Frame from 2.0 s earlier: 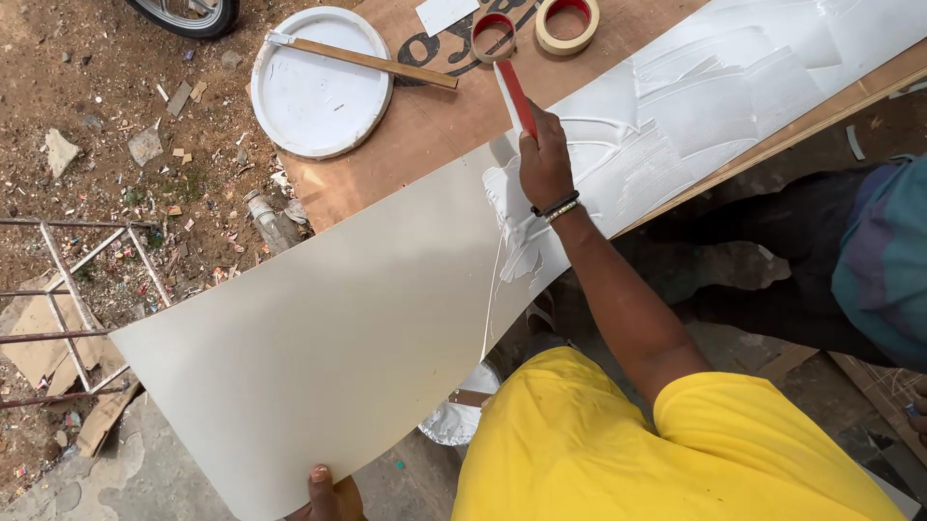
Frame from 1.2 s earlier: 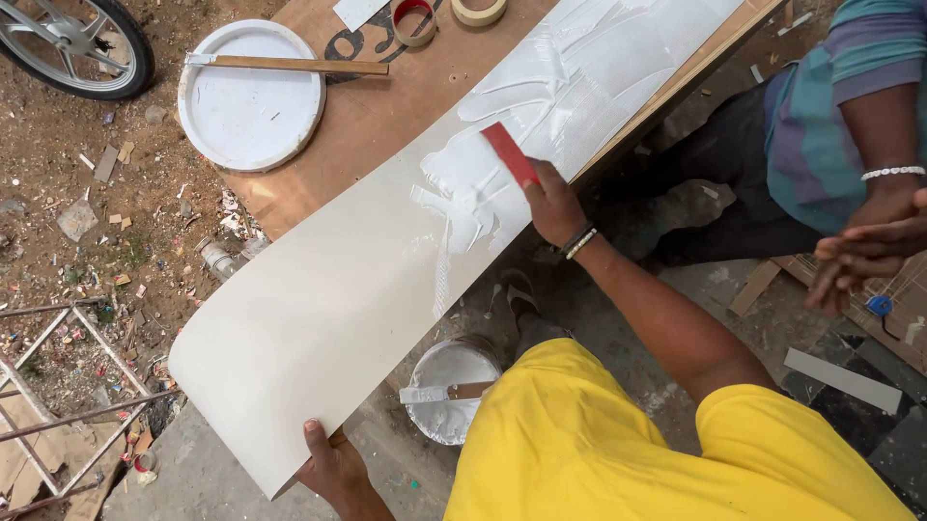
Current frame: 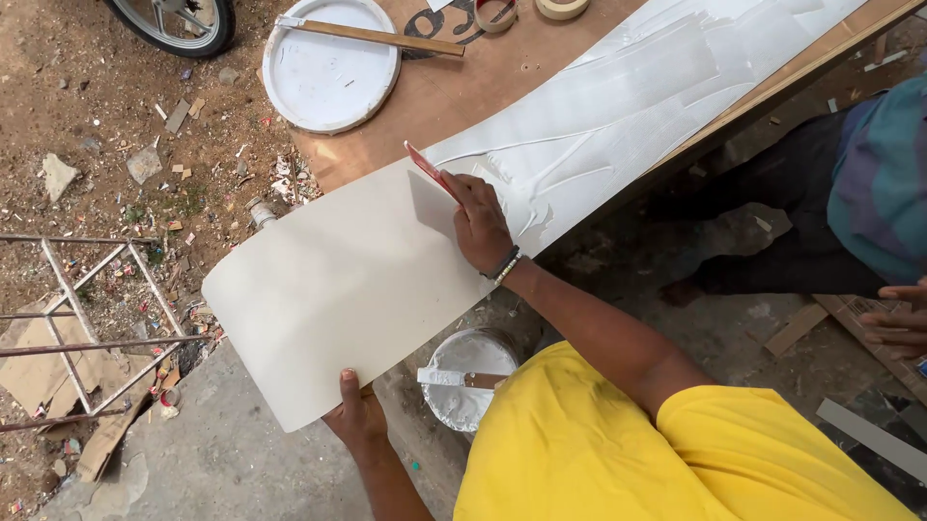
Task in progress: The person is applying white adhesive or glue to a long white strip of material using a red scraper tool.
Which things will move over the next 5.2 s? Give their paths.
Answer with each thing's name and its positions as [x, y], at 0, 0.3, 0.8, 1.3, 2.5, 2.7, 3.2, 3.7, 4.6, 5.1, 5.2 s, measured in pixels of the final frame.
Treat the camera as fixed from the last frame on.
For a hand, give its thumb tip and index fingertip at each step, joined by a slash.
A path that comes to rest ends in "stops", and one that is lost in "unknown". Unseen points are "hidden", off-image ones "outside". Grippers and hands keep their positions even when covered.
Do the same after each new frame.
red plastic scraper: [432, 175] [446, 322] [575, 117] [392, 284] [426, 273] [444, 313] [507, 256] [553, 221] [426, 339] [437, 328] [421, 322]
long white laminate strip: [514, 188] [481, 206] [492, 201] [481, 216] [476, 220] [457, 234] [439, 242] [463, 234] [441, 256] [439, 200] [448, 183]
left hand: [347, 372]/[326, 354] [346, 371]/[326, 355] [349, 376]/[330, 361] [348, 368]/[331, 357] [349, 366]/[332, 357] [350, 365]/[330, 357] [349, 368]/[332, 357] [354, 359]/[339, 348] [342, 370]/[321, 360] [329, 324]/[338, 313] [317, 321]/[328, 309]
right hand: [460, 212]/[444, 173] [486, 336]/[460, 308] [576, 151]/[586, 128] [427, 312]/[409, 278] [453, 302]/[437, 271] [477, 333]/[454, 307] [536, 284]/[513, 255] [574, 250]/[564, 222] [455, 359]/[434, 336] [453, 341]/[443, 330] [439, 336]/[427, 325]

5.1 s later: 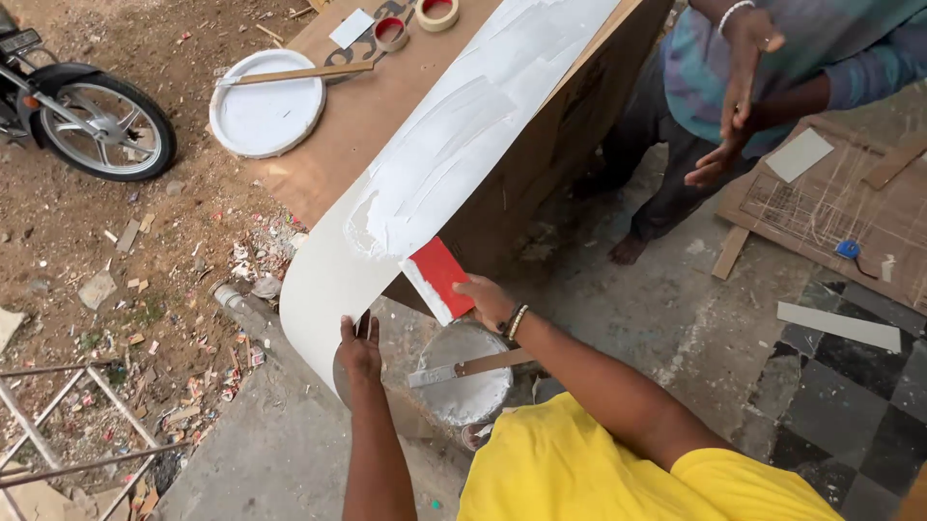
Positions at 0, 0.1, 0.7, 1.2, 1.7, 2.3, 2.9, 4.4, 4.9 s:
red plastic scraper: [439, 279] [424, 274] [380, 294] [383, 285] [404, 282] [371, 298] [408, 326] [336, 179] [388, 264]
long white laminate strip: [413, 188] [416, 169] [438, 167] [415, 171] [420, 202] [434, 182] [444, 217] [402, 214] [389, 233]
left hand: [342, 318]/[348, 312] [332, 313]/[339, 306] [351, 324]/[355, 314] [327, 387]/[362, 339] [297, 392]/[305, 371] [309, 375]/[321, 370] [276, 328]/[272, 324] [220, 320]/[199, 345] [227, 322]/[191, 352]
right hand: [456, 285]/[444, 283] [443, 279]/[430, 279] [397, 295]/[383, 299] [398, 287]/[387, 286] [422, 288]/[413, 289] [391, 298]/[387, 301] [424, 324]/[426, 333] [351, 192]/[346, 175] [413, 283]/[395, 258]

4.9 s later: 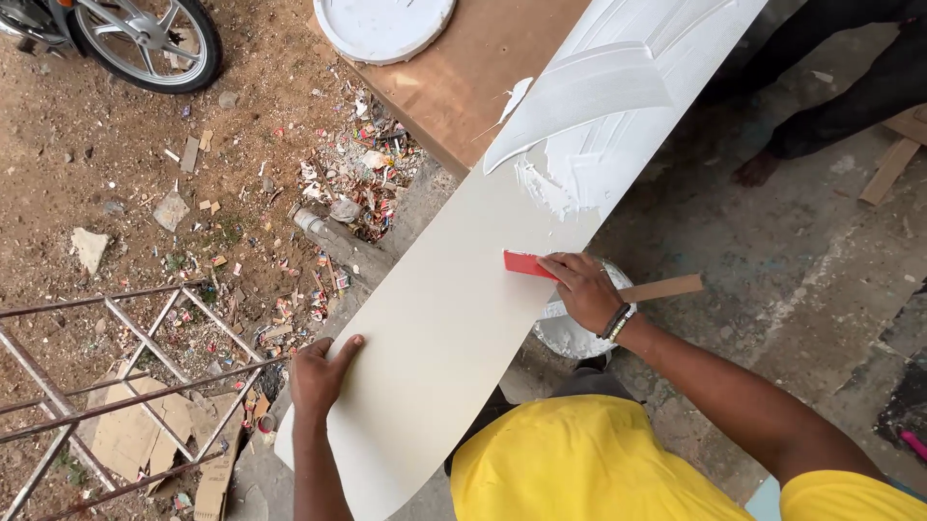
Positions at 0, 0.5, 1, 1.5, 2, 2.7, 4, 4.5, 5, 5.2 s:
red plastic scraper: [530, 265] [544, 129] [509, 194] [657, 233] [723, 216] [611, 187] [723, 130] [558, 285] [592, 335] [638, 249]
long white laminate strip: [521, 224] [528, 207] [515, 222] [537, 238] [530, 301] [527, 312] [585, 248] [537, 250] [549, 256] [542, 258]
left hand: [362, 341]/[331, 375] [381, 346]/[357, 373] [365, 339]/[342, 368] [402, 307]/[370, 329] [424, 331]/[393, 363] [413, 377]/[386, 409] [418, 339]/[402, 374] [405, 322]/[391, 355] [402, 318]/[385, 350] [402, 318]/[385, 350]
right hand: [561, 284]/[541, 258] [554, 163]/[557, 134] [532, 228]/[522, 191] [672, 258]/[661, 233] [724, 242]/[722, 216] [628, 213]/[622, 192] [738, 166]/[736, 136] [588, 313]/[570, 285] [617, 361]/[608, 331] [655, 282]/[654, 252]

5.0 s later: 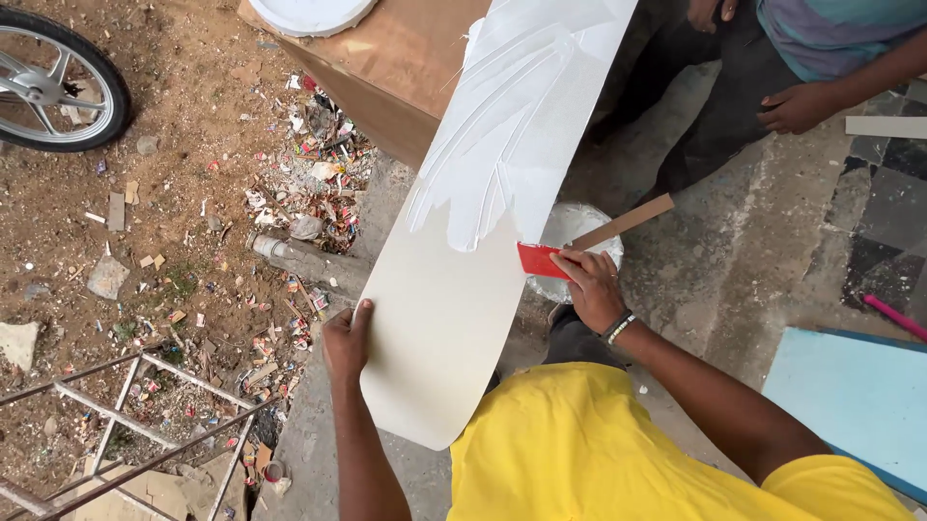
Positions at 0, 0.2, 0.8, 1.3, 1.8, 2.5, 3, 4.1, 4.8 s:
red plastic scraper: [545, 260] [558, 171] [355, 243] [495, 153] [428, 248] [559, 244] [584, 264] [607, 199] [512, 223]
long white laminate strip: [485, 203] [479, 205] [487, 209] [473, 216] [490, 212] [500, 200] [518, 218] [516, 241] [518, 262]
left hand: [368, 300]/[361, 336] [368, 299]/[361, 336] [380, 300]/[371, 323] [376, 302]/[373, 326] [386, 313]/[397, 315] [400, 332]/[402, 339] [400, 344]/[408, 352] [411, 410]/[413, 409] [414, 409]/[415, 401]
right hand: [574, 276]/[556, 250] [581, 194]/[571, 168] [391, 261]/[379, 236] [511, 177]/[505, 155] [459, 273]/[437, 246] [575, 264]/[564, 251] [602, 277]/[594, 266] [624, 210]/[615, 205] [537, 238]/[524, 224]

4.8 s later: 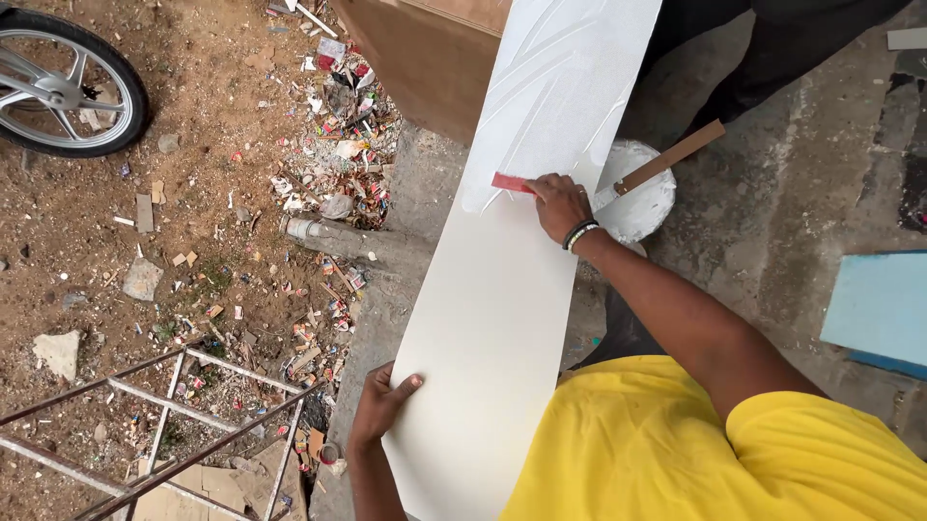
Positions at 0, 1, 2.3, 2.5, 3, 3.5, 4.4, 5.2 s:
red plastic scraper: [514, 184] [671, 250] [479, 459] [469, 437] [539, 386] [429, 431] [573, 345] [670, 498]
long white laminate strip: [521, 224] [543, 259] [417, 343] [410, 343] [416, 301] [426, 318] [459, 293] [428, 341]
left hand: [421, 377]/[422, 369] [446, 381]/[437, 377] [292, 446]/[338, 429] [300, 451]/[345, 432] [293, 446]/[340, 421] [283, 436]/[334, 415] [265, 468]/[318, 437] [197, 511]/[256, 464]
right hand: [541, 199]/[527, 184] [695, 268]/[684, 249] [499, 480]/[489, 453] [489, 453]/[483, 433] [544, 405]/[538, 389] [466, 438]/[444, 429] [588, 369]/[584, 349] [675, 505]/[674, 500]

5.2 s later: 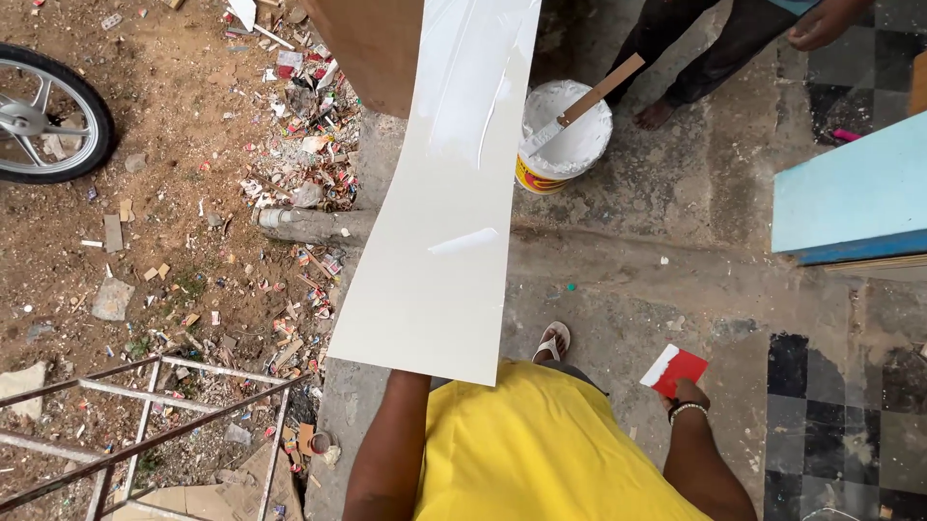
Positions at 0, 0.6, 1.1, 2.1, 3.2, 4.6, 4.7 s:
red plastic scraper: [674, 372] [666, 287] [633, 235] [627, 231] [549, 231] [633, 293] [644, 294]
long white laminate strip: [456, 174] [441, 180] [448, 163] [464, 115] [484, 104] [519, 73] [515, 72]
left hand: [275, 327]/[320, 294] [248, 424]/[286, 376] [355, 317]/[388, 274] [374, 318]/[392, 305] [369, 322]/[385, 305] [423, 278]/[442, 265] [423, 269]/[441, 256]
right hand: [679, 374]/[678, 374] [668, 305]/[668, 292] [639, 253]/[641, 242] [635, 249]/[634, 237] [568, 239]/[561, 231] [644, 310]/[641, 298] [653, 312]/[651, 300]

